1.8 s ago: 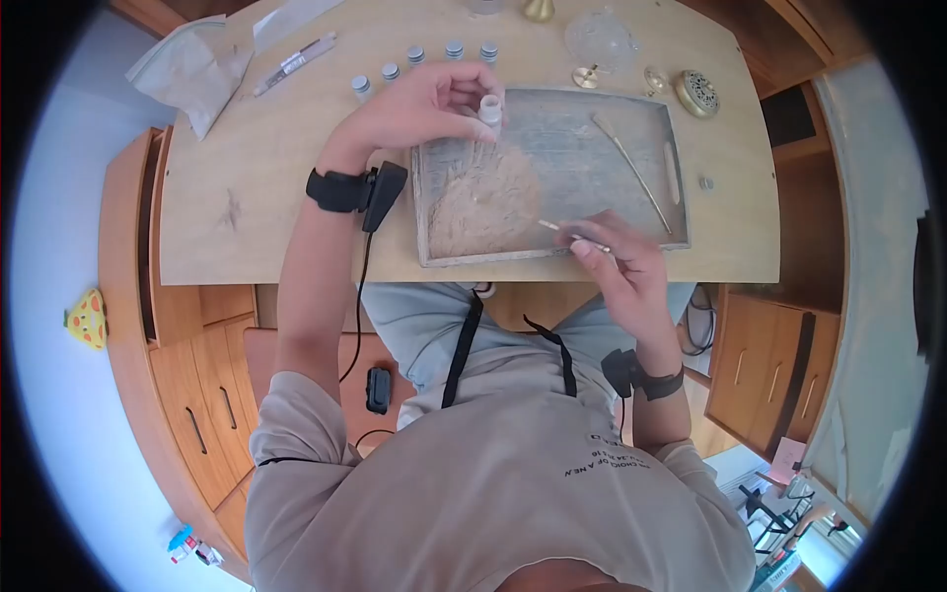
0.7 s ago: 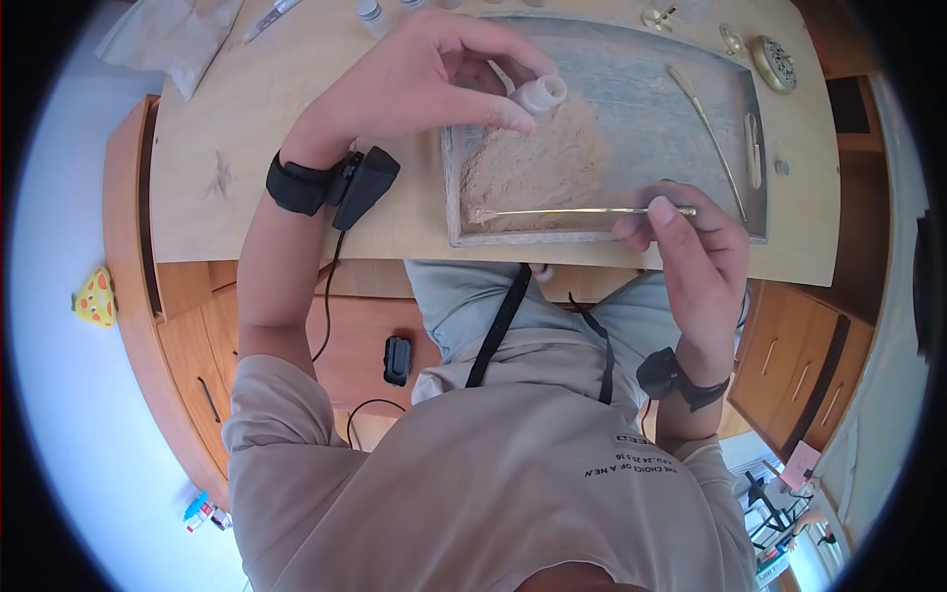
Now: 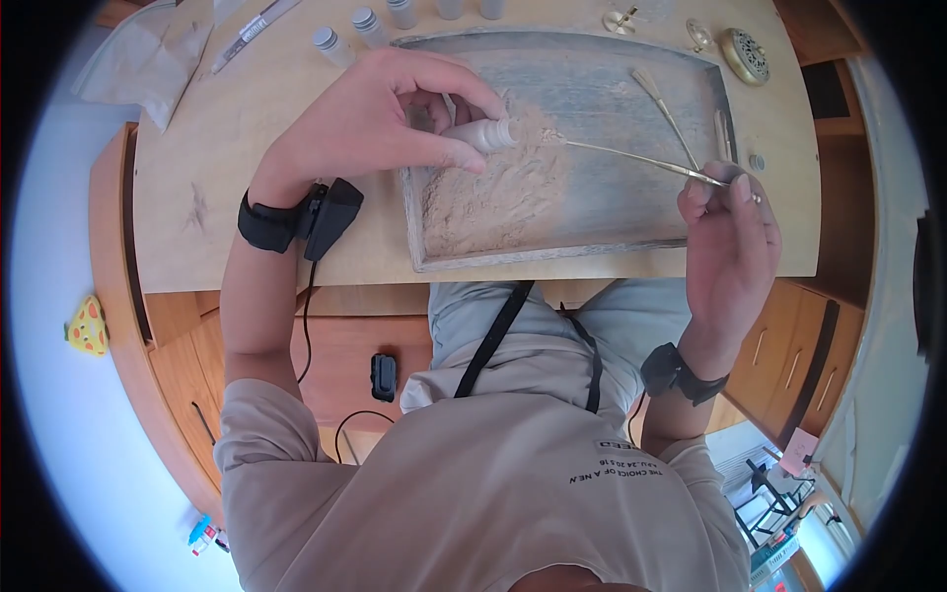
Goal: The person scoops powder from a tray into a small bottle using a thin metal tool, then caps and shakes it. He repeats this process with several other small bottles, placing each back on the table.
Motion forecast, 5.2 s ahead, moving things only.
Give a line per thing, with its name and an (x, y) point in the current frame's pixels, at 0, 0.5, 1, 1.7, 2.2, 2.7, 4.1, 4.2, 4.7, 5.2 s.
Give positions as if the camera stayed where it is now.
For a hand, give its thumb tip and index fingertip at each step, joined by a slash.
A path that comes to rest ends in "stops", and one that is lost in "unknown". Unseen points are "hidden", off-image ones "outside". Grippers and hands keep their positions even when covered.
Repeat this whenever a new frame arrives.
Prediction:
thin brass spoon: (651, 161) (619, 144) (676, 134) (620, 147) (615, 149) (597, 209) (639, 161) (634, 160) (606, 156) (630, 150)
small clear bottle: (482, 136) (480, 138) (476, 114) (474, 110) (472, 103) (480, 94) (486, 144) (489, 144) (484, 128) (481, 111)
left hand: (469, 169)/(495, 121) (470, 168)/(495, 122) (471, 147)/(496, 100) (473, 142)/(475, 97) (471, 137)/(475, 94) (471, 117)/(503, 78) (471, 170)/(501, 131) (473, 171)/(500, 128) (474, 158)/(499, 113) (475, 146)/(495, 97)
right hand: (749, 188)/(711, 162) (707, 159)/(667, 136) (793, 216)/(758, 156) (705, 215)/(674, 173) (708, 214)/(675, 172) (666, 201)/(638, 192) (733, 181)/(707, 160) (724, 180)/(699, 157) (682, 217)/(668, 168) (694, 226)/(694, 184)

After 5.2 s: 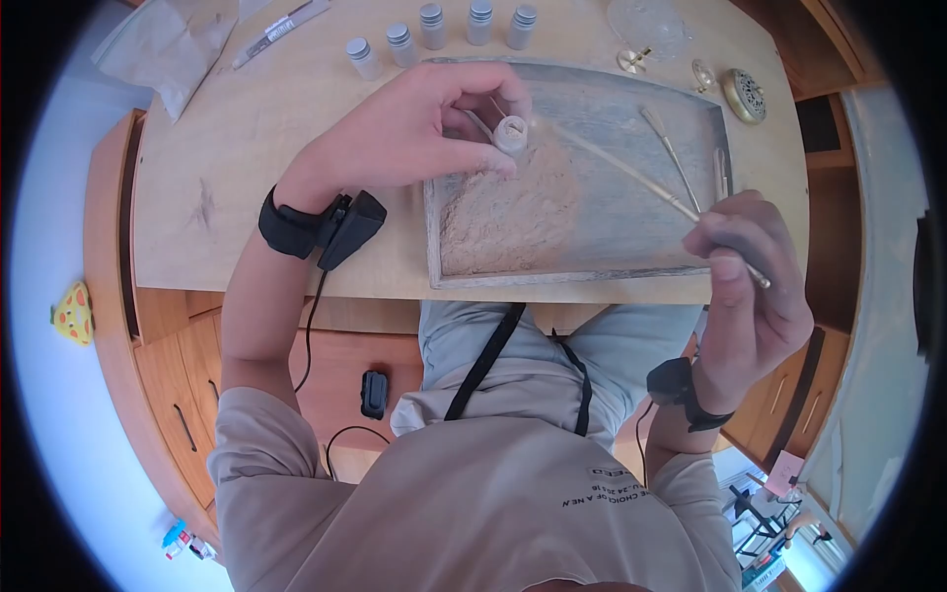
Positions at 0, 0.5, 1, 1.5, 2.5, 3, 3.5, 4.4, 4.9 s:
thin brass spoon: (651, 185) (652, 168) (649, 163) (653, 165) (623, 266) (652, 246) (644, 211) stops
small clear bottle: (511, 138) (514, 143) (513, 145) (513, 148) (513, 139) (509, 123) (508, 128) (722, 81) (684, 32)
silver screw cap: (749, 196) (749, 196) (749, 196) (749, 196) (749, 196) (749, 196) (749, 196) (736, 83) (708, 45)
left hand: (503, 170)/(525, 126) (504, 173)/(528, 132) (505, 175)/(532, 131) (502, 175)/(532, 134) (499, 166)/(525, 130) (496, 149)/(526, 105) (493, 149)/(525, 107) (711, 106)/(726, 71) (683, 56)/(704, 28)
right hand: (704, 253)/(706, 217) (750, 221)/(724, 184) (748, 203)/(723, 174) (750, 202)/(722, 171) (672, 301)/(663, 273) (690, 286)/(698, 268) (773, 237)/(778, 229) (754, 112)/(750, 74) (739, 70)/(727, 39)

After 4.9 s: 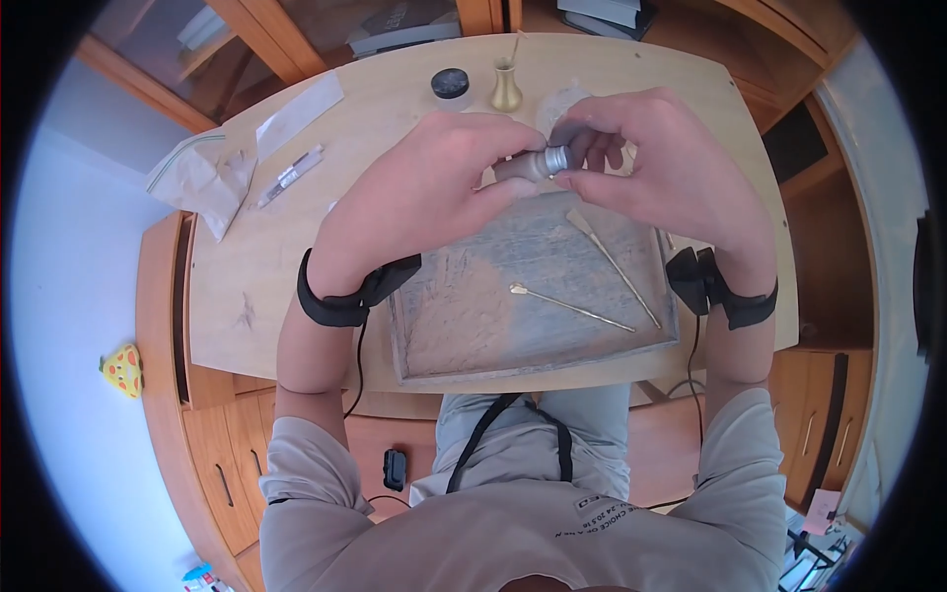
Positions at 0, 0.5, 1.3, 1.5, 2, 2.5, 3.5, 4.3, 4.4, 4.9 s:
small clear bottle: (522, 166) (517, 142) (522, 144) (520, 149) (523, 153) (513, 150) (525, 166) (307, 219) (319, 221) (332, 217)
silver screw cap: (558, 160) (562, 135) (576, 137) (574, 144) (573, 145) (569, 138) (562, 149) (299, 211) (311, 215) (324, 208)
left hand: (525, 188)/(542, 150) (508, 164)/(527, 119) (523, 170)/(539, 84) (521, 172)/(541, 85) (516, 178)/(534, 92) (508, 172)/(527, 84) (537, 201)/(568, 89) (314, 226)/(303, 209) (325, 229)/(313, 212) (343, 218)/(334, 199)
right hand: (582, 176)/(568, 148) (565, 132)/(578, 135) (557, 146)/(580, 144) (556, 154)/(577, 147) (557, 169)/(563, 137) (547, 169)/(559, 135) (553, 157)/(574, 150) (658, 126)/(644, 116) (662, 129)/(649, 121) (666, 127)/(672, 136)

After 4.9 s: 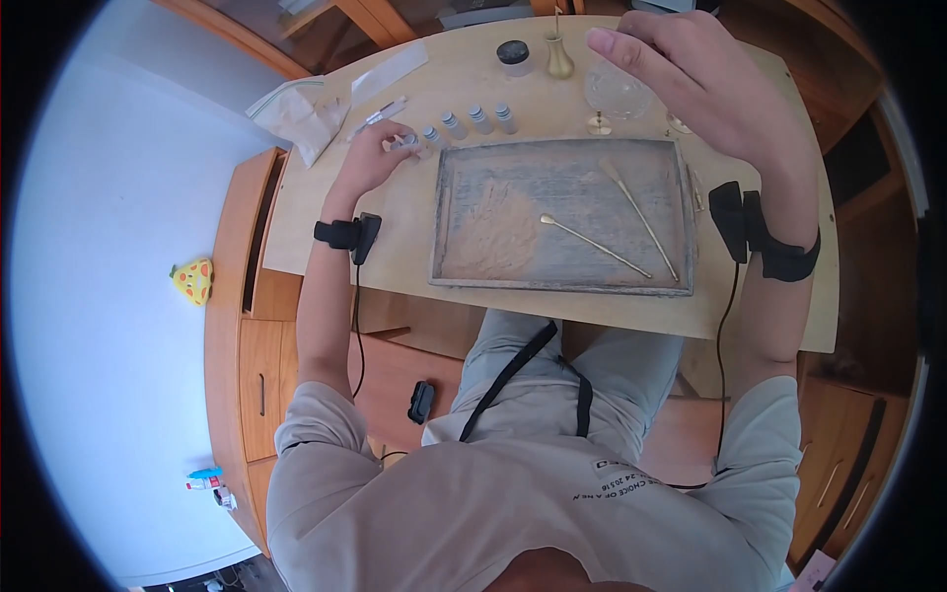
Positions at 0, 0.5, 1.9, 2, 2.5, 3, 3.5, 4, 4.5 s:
small clear bottle: (417, 147) (370, 153) hidden hidden hidden (535, 129) (540, 172) (550, 201) (481, 188)
silver screw cap: (410, 139) (354, 152) hidden hidden hidden (575, 123) (569, 164) (574, 201) (738, 243)
left hand: (413, 149)/(408, 134) (357, 141)/(358, 143) (406, 138)/(400, 128) (405, 131)/(404, 107) (528, 151)/(518, 15) (539, 161)/(525, 117) (537, 192)/(542, 192) (536, 218)/(547, 222) (460, 202)/(486, 198)
right hand: (588, 36)/(642, 64) (600, 23)/(646, 61) (588, 51)/(651, 80) (580, 70)/(630, 80) (525, 142)/(517, 118) (564, 119)/(571, 142) (564, 182)/(560, 158) (580, 215)/(564, 191) (732, 245)/(740, 235)

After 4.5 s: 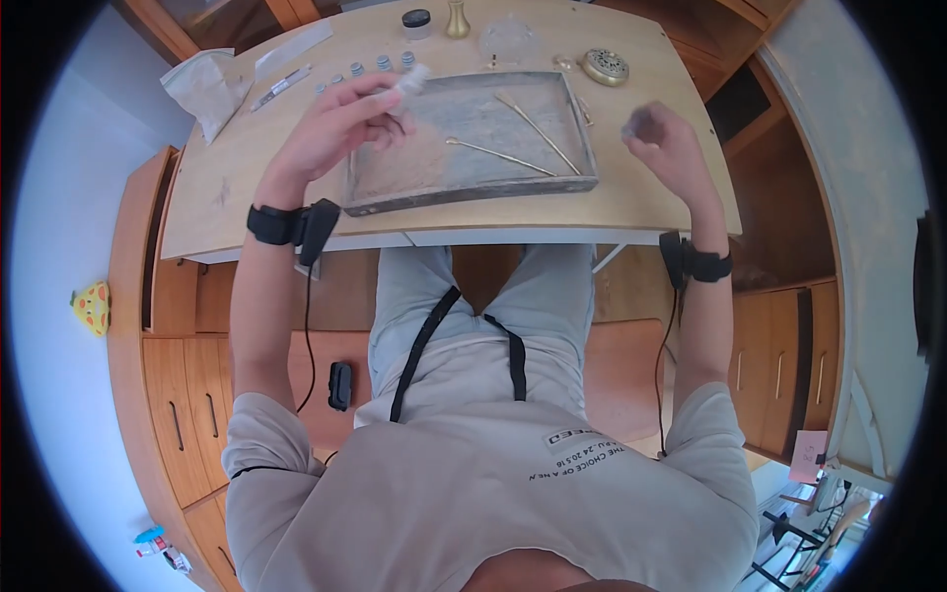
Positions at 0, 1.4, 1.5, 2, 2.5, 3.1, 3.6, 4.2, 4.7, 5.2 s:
thin brass spoon: (500, 155) (495, 137) (485, 117) (460, 101) (493, 116) (394, 164) (451, 138) (477, 101) (462, 98) (455, 94)
small clear bottle: (407, 87) (391, 78) (389, 75) (387, 70) (383, 71) (388, 70) (400, 103) (397, 117) (396, 117) (395, 108)
left hand: (391, 94)/(411, 95) (378, 87)/(399, 72) (376, 83)/(398, 69) (373, 77)/(395, 67) (373, 76)/(391, 69) (376, 73)/(397, 70) (391, 115)/(405, 103) (390, 125)/(401, 113) (388, 122)/(400, 114) (387, 116)/(403, 106)
right hand: (626, 134)/(630, 127) (538, 150)/(543, 137) (533, 130)/(541, 117) (498, 95)/(497, 84) (545, 93)/(538, 99) (420, 137)/(419, 146) (500, 102)/(490, 115) (543, 72)/(522, 80) (517, 74)/(508, 81) (534, 67)/(515, 76)

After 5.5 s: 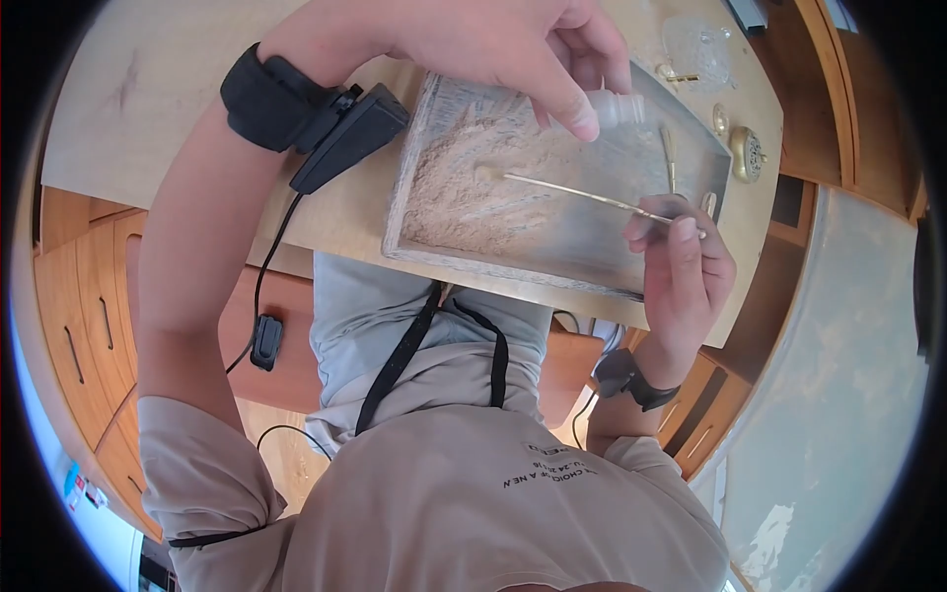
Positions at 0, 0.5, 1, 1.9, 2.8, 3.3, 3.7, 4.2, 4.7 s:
thin brass spoon: (595, 197) (540, 219) (684, 204) (699, 202) (543, 218) (692, 207) (687, 184) (728, 236) (546, 237)
small clear bottle: (610, 111) (601, 121) (597, 124) (592, 126) (598, 108) (592, 123) (589, 129) (595, 126) (603, 124)
left hand: (598, 128)/(614, 111) (576, 131)/(605, 117) (584, 139)/(608, 114) (579, 142)/(603, 120) (584, 130)/(604, 109) (576, 140)/(604, 125) (573, 142)/(603, 123) (579, 139)/(604, 122) (592, 133)/(603, 114)
right hand: (688, 221)/(646, 198) (631, 206)/(591, 199) (768, 239)/(738, 218) (765, 290)/(751, 243) (639, 206)/(594, 196) (773, 237)/(747, 216) (775, 239)/(749, 207) (781, 328)/(770, 276) (615, 238)/(588, 223)

